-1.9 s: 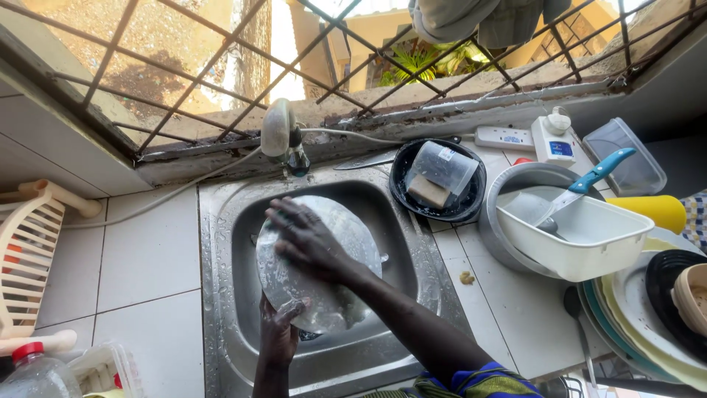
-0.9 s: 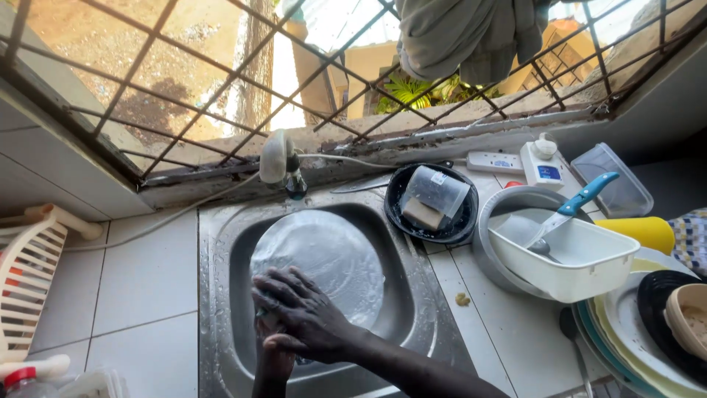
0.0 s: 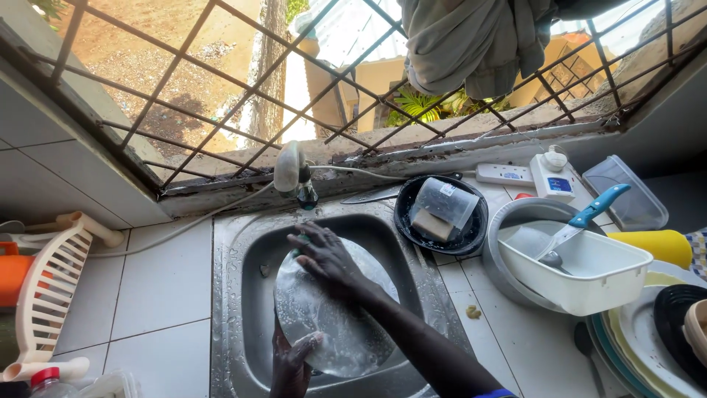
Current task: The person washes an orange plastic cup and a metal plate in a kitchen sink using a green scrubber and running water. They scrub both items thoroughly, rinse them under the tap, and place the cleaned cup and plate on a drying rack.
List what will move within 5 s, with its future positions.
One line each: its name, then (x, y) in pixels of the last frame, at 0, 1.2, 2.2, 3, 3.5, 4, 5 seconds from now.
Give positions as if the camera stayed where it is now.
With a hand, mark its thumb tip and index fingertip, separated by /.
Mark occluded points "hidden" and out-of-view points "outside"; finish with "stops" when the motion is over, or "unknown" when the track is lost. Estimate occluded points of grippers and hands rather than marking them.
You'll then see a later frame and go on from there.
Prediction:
round metal plate: (336, 306) (338, 295) (331, 265) (316, 291) hidden hidden (334, 284)
green scrubber: hidden (277, 308) (370, 247) (331, 270) (307, 284) (310, 285) (298, 310)
left hand: (317, 336)/(286, 302) (300, 324)/(296, 311) (287, 305)/(271, 287) (321, 332)/(307, 315) unknown
right hand: (297, 264)/(289, 237) (279, 318)/(264, 290) (347, 253)/(343, 238) (330, 276)/(321, 258) (305, 298)/(296, 256) (310, 303)/(303, 259) (302, 328)/(286, 279)

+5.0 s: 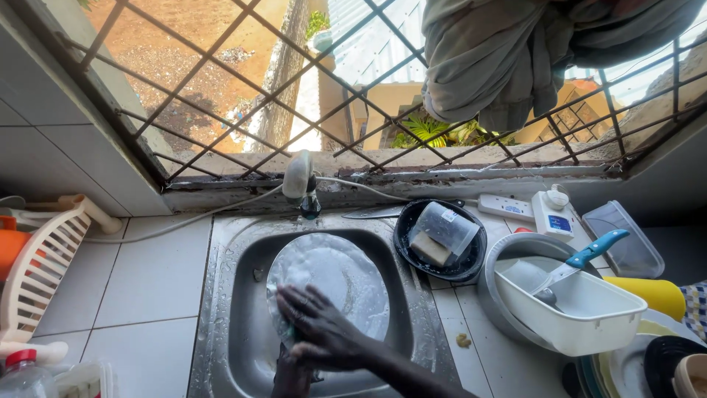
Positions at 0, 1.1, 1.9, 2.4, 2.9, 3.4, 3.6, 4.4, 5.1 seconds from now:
round metal plate: (328, 298) (329, 302) (329, 311) (335, 316) (334, 316) (333, 307) (334, 310) (316, 298) (323, 309)
green scrubber: (291, 323) (288, 330) (308, 275) (313, 271) (310, 270) (298, 268) (285, 308) (281, 325) (289, 294)
left hand: (328, 394)/(312, 363) (312, 350)/(316, 343) (321, 351)/(301, 325) (326, 354)/(310, 327) (326, 352)/(307, 323) (324, 349)/(308, 323) (312, 341)/(304, 318) (303, 338)/(296, 308) (312, 350)/(290, 317)
right hand: (293, 342)/(282, 290) (300, 353)/(284, 309) (302, 293)/(304, 254) (305, 287)/(308, 249) (302, 285)/(304, 249) (293, 281)/(293, 247) (282, 333)/(278, 284) (287, 340)/(277, 298) (294, 315)/(287, 277)

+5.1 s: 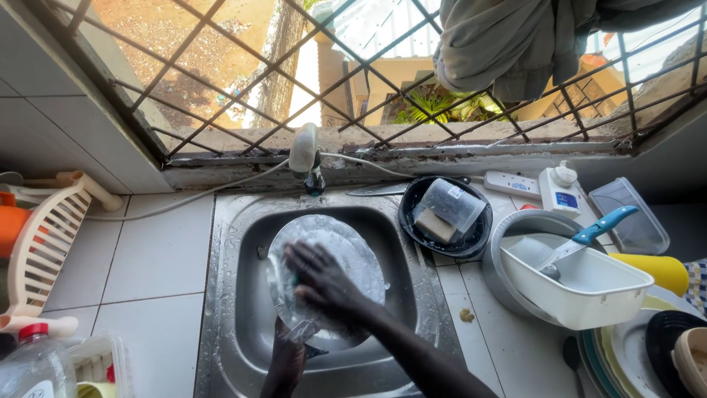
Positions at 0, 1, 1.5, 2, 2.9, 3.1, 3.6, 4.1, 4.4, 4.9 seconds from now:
round metal plate: (326, 282) (337, 285) (309, 272) (315, 286) (335, 285) (339, 283) (318, 279) (337, 297) (327, 283) (306, 284)
green scrubber: (292, 266) (277, 291) (310, 285) (328, 246) hidden hidden hidden hidden hidden hidden
left hand: (315, 321)/(292, 290) (330, 318)/(313, 292) (303, 304)/(289, 282) (301, 316)/(281, 295) (309, 312)/(291, 283) (315, 314)/(302, 277) (303, 312)/(279, 280) (309, 326)/(284, 298) (300, 310)/(276, 282) (288, 318)/(265, 298)
right hand: (297, 287)/(290, 249) (282, 306)/(265, 266) (306, 300)/(309, 264) (319, 257)/(326, 227) (299, 294)/(302, 254) (288, 276)/(284, 239) (319, 276)/(323, 247) (328, 247)/(327, 222) (300, 299)/(292, 268) (326, 272)/(327, 242)

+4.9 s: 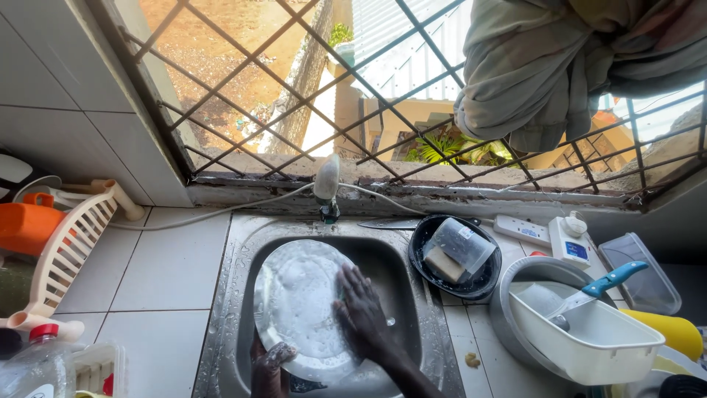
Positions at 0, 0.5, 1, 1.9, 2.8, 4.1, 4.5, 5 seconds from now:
round metal plate: (312, 310) (347, 330) (330, 307) (292, 296) (335, 295) (333, 315) (333, 317) (329, 311)
green scrubber: hidden hidden hidden (366, 310) (440, 263) stops
left hand: (290, 344)/(269, 320) (319, 366)/(303, 317) (297, 338)/(283, 305) (277, 337)/(252, 308) (292, 312)/(283, 298) (298, 326)/(293, 311) (298, 327)/(293, 312) (298, 327)/(298, 320)
right hand: (335, 298)/(338, 269) (331, 279)/(332, 250) (294, 345)/(280, 310) (364, 298)/(359, 295) (348, 191)/(353, 174) (330, 201)/(324, 202) (330, 199)/(321, 198) (312, 201)/(319, 211)

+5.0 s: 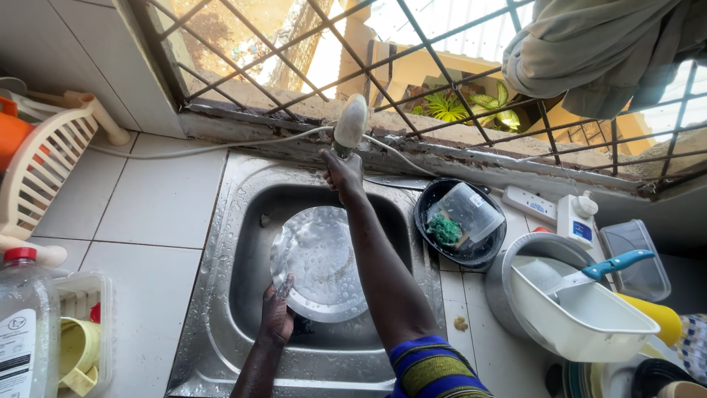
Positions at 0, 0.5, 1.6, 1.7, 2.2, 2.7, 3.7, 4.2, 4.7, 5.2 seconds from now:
round metal plate: (325, 264) (325, 266) (325, 266) (324, 265) (322, 263) (307, 254) (298, 256) stops
left hand: (293, 277)/(293, 270) (292, 276)/(291, 267) (290, 276)/(290, 267) (290, 277)/(289, 266) (289, 275)/(286, 265) (276, 276)/(273, 268) (264, 270)/(268, 271) stops
right hand: (321, 150)/(327, 161) (327, 150)/(329, 155) (335, 151)/(323, 157) (329, 154)/(325, 159) (333, 166)/(334, 163) (333, 162)/(339, 154) (264, 250)/(272, 224) (342, 173)/(359, 172) (341, 165)/(348, 158) (338, 156)/(344, 158)

